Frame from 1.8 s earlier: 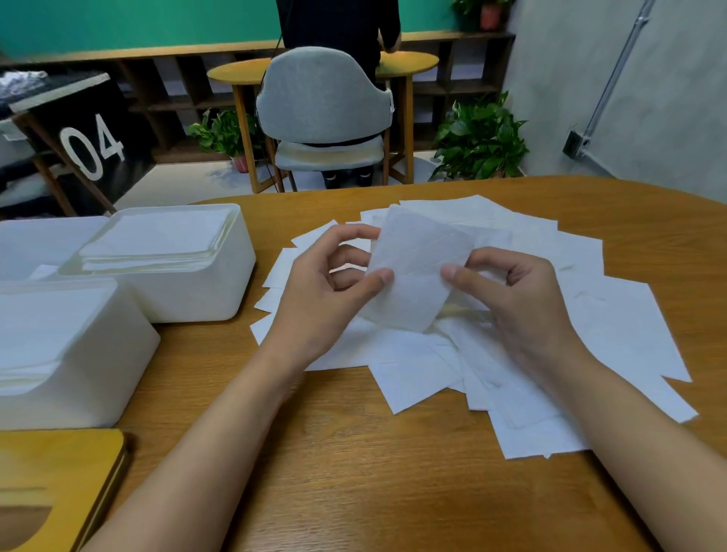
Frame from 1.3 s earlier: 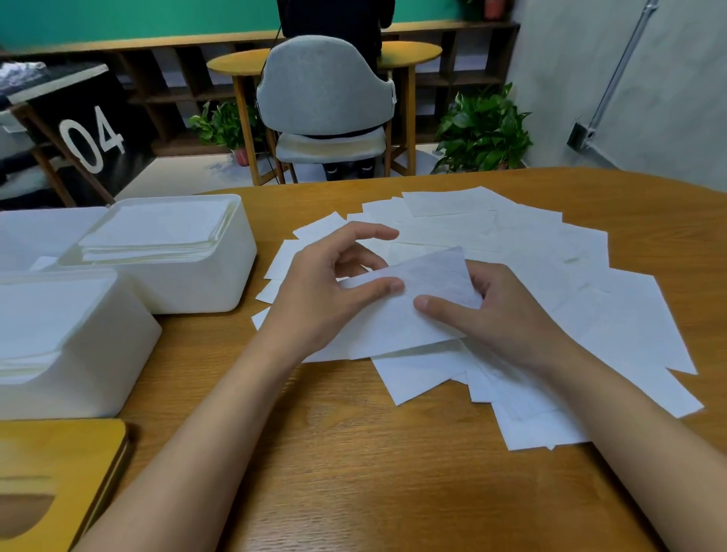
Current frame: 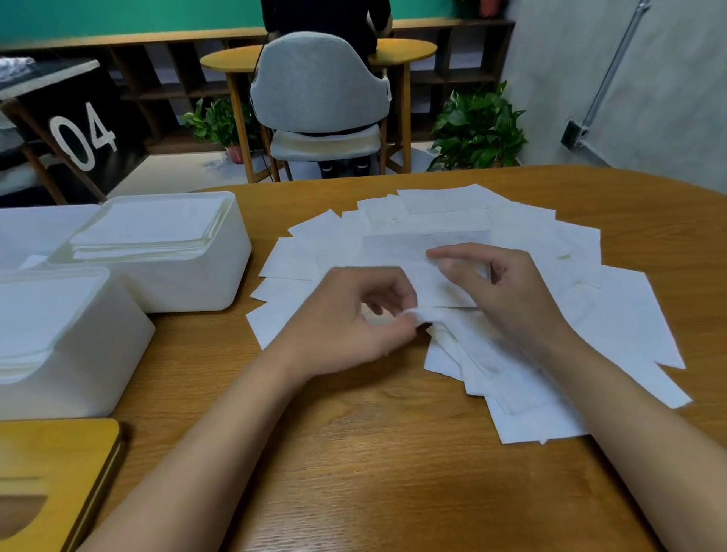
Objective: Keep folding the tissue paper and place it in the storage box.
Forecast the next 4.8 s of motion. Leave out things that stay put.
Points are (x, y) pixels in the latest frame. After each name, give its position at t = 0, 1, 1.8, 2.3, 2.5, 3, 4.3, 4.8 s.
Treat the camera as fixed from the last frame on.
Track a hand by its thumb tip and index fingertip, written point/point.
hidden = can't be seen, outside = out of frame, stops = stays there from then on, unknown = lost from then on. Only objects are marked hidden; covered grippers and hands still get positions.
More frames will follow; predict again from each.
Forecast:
stack of folded white tissues: (423, 267) (409, 294) (438, 264) (415, 263) (428, 265) (407, 290) (423, 272) (421, 252)
white tissue sheet: (403, 318) (405, 296) hidden hidden hidden hidden hidden hidden
white tissue sheet: hidden (332, 341) (365, 325) (382, 301) (395, 292) (401, 291) hidden hidden
white tissue sheet: hidden hidden hidden hidden hidden hidden (334, 305) (367, 306)
left hand: (410, 319)/(410, 318) (387, 279)/(394, 260) (399, 355)/(383, 301) (405, 294)/(405, 294) (416, 294)/(413, 268) (396, 274)/(381, 234) (353, 321)/(350, 320) (353, 300)/(360, 298)
right hand: (445, 263)/(430, 254) (427, 283)/(421, 249) (458, 268)/(436, 257) (416, 305)/(406, 265) (415, 294)/(414, 288) (419, 285)/(415, 257) (447, 274)/(425, 262) (423, 286)/(418, 247)

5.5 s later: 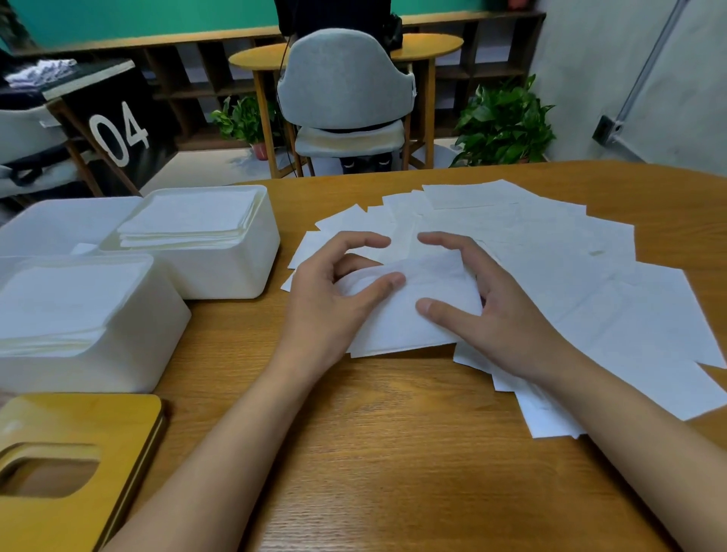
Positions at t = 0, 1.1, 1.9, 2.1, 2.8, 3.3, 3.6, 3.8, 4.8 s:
stack of folded white tissues: (411, 304) (456, 257) (450, 278) (425, 299) (418, 293) (461, 262) (475, 256) (467, 255) (440, 261)
pile of loose white tissues: (541, 296) (541, 296) (541, 296) (541, 296) (541, 296) (541, 296) (549, 298) (556, 283) (556, 283)
white tissue sheet: hidden (364, 289) (396, 283) (397, 310) hidden hidden hidden hidden hidden
left hand: (400, 275)/(384, 243) (370, 302)/(376, 299) (394, 288)/(391, 242) (398, 295)/(396, 247) (396, 269)/(372, 226) (384, 300)/(381, 264) (380, 300)/(384, 278) (376, 308)/(389, 289) (374, 263)/(385, 254)
right hand: (419, 301)/(420, 240) (476, 267)/(456, 245) (441, 282)/(444, 276) (430, 300)/(421, 279) (435, 283)/(452, 206) (486, 265)/(460, 257) (504, 260)/(477, 250) (487, 262)/(463, 246) (426, 301)/(426, 258)

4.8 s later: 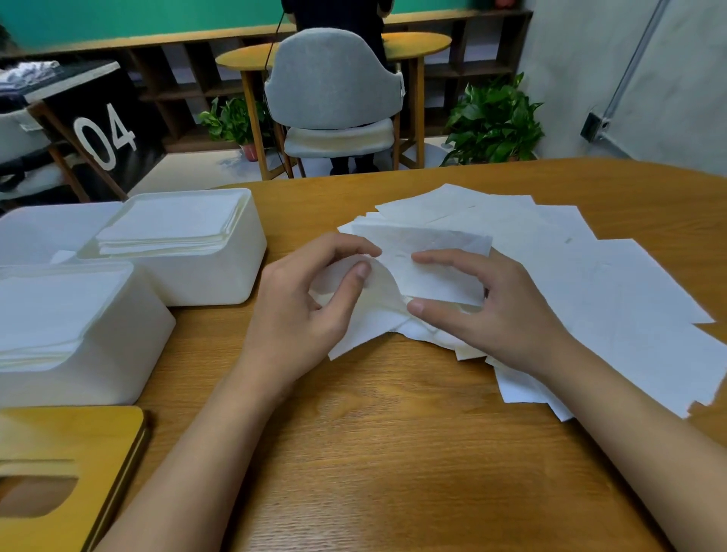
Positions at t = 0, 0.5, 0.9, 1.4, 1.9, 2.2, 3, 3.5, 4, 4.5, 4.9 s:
stack of folded white tissues: (426, 263) (420, 269) (423, 266) (437, 234) (400, 299) (394, 305) (441, 256) (427, 251) (444, 271) (398, 306) (399, 301)
white tissue sheet: (363, 307) (350, 344) (346, 341) (351, 316) (383, 307) (388, 308) hidden hidden hidden hidden hidden
white tissue sheet: hidden hidden hidden hidden hidden hidden (399, 316) (398, 306) (402, 277) (396, 307) hidden
left hand: (359, 267)/(370, 258) (348, 300)/(359, 298) (355, 310)/(345, 295) (342, 285)/(350, 297) (378, 276)/(374, 255) (384, 280)/(379, 259) (400, 342)/(391, 314) (376, 284)/(378, 286) (378, 275)/(373, 251) (381, 282)/(378, 267) (375, 269)/(371, 250)
right hand: (412, 305)/(412, 260) (423, 292)/(415, 265) (424, 287)/(417, 262) (434, 270)/(431, 235) (402, 303)/(395, 273) (404, 298)/(412, 224) (462, 264)/(441, 250) (426, 281)/(422, 253) (439, 272)/(436, 267) (413, 297)/(419, 224) (430, 295)/(410, 305)

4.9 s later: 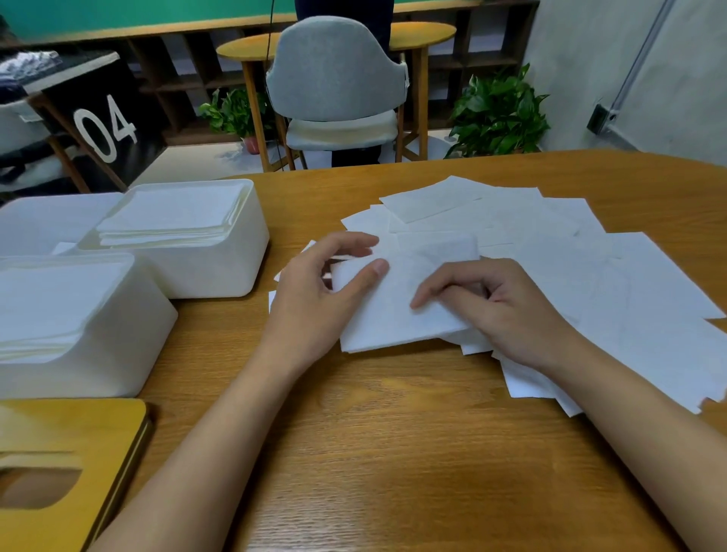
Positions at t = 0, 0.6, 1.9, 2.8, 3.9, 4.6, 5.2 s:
stack of folded white tissues: (404, 294) (443, 257) (414, 298) (410, 288) (457, 251) (427, 270) (403, 303)
white tissue sheet: hidden (366, 305) (394, 304) hidden hidden hidden hidden
white tissue sheet: hidden hidden hidden hidden (332, 290) (389, 304) (398, 307)
left hand: (380, 261)/(376, 242) (367, 316)/(367, 316) (391, 281)/(384, 242) (398, 270)/(373, 222) (363, 316)/(375, 297) (389, 281)/(397, 256) (393, 272)/(388, 245)
right hand: (437, 288)/(416, 298) (463, 271)/(439, 253) (424, 296)/(411, 267) (430, 275)/(447, 194) (475, 258)/(456, 231) (411, 301)/(405, 273) (409, 299)/(413, 216)

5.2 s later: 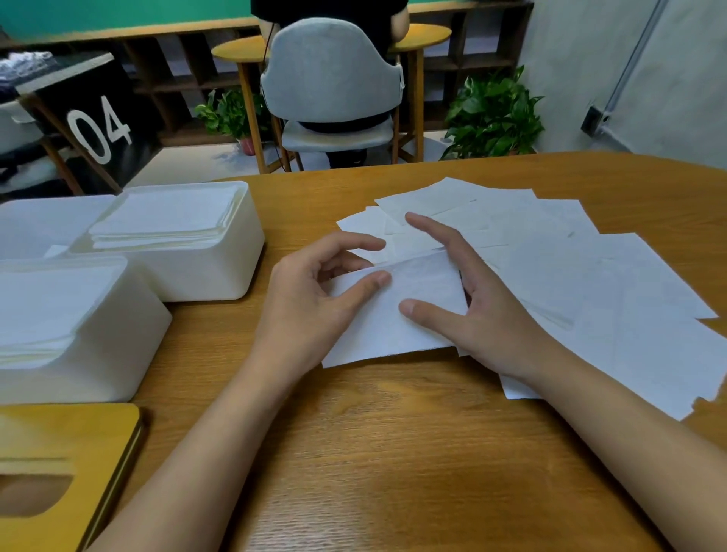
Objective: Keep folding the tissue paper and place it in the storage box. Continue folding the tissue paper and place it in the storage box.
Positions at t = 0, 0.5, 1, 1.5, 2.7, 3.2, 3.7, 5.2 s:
stack of folded white tissues: (398, 305) (415, 275) (440, 256) (419, 263) (406, 294) (401, 284) (368, 274) (69, 232)
left hand: (387, 275)/(382, 248) (373, 262)/(360, 226) (399, 336)/(395, 318) (378, 288)/(378, 292) (373, 272)/(355, 231) (377, 278)/(359, 219) (334, 272)/(337, 240) outside
right hand: (403, 302)/(407, 218) (438, 268)/(433, 226) (461, 261)/(441, 241) (440, 268)/(416, 260) (428, 272)/(431, 205) (428, 285)/(415, 240) (401, 287)/(395, 229) (49, 243)/(65, 207)

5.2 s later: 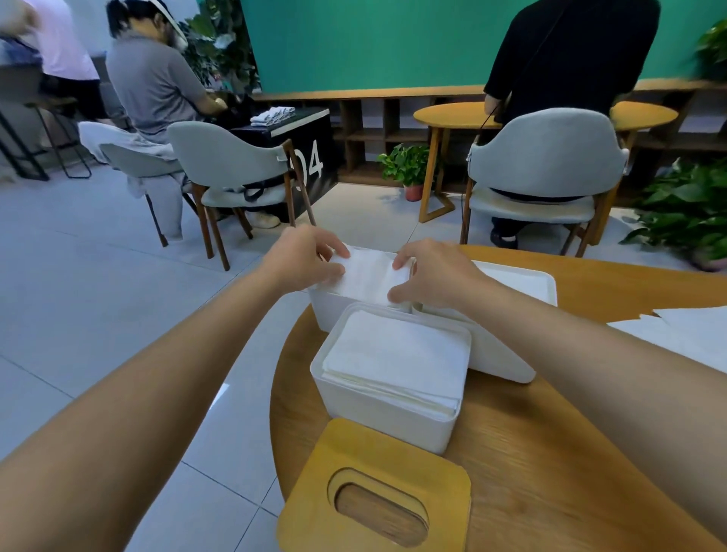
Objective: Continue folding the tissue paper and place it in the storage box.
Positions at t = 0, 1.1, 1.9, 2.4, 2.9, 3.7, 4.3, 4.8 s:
stack of folded white tissues: (366, 275) (347, 283) stops
pile of loose white tissues: (687, 333) (687, 333) outside outside outside stops
white tissue sheet: hidden hidden hidden hidden hidden (726, 418) outside outside
left hand: (343, 265)/(346, 253) (632, 322)/(587, 230) outside outside outside (710, 411)/(721, 409) outside (715, 409)/(720, 383)
right hand: (385, 293)/(393, 264) (613, 352)/(636, 253) outside outside outside outside outside outside

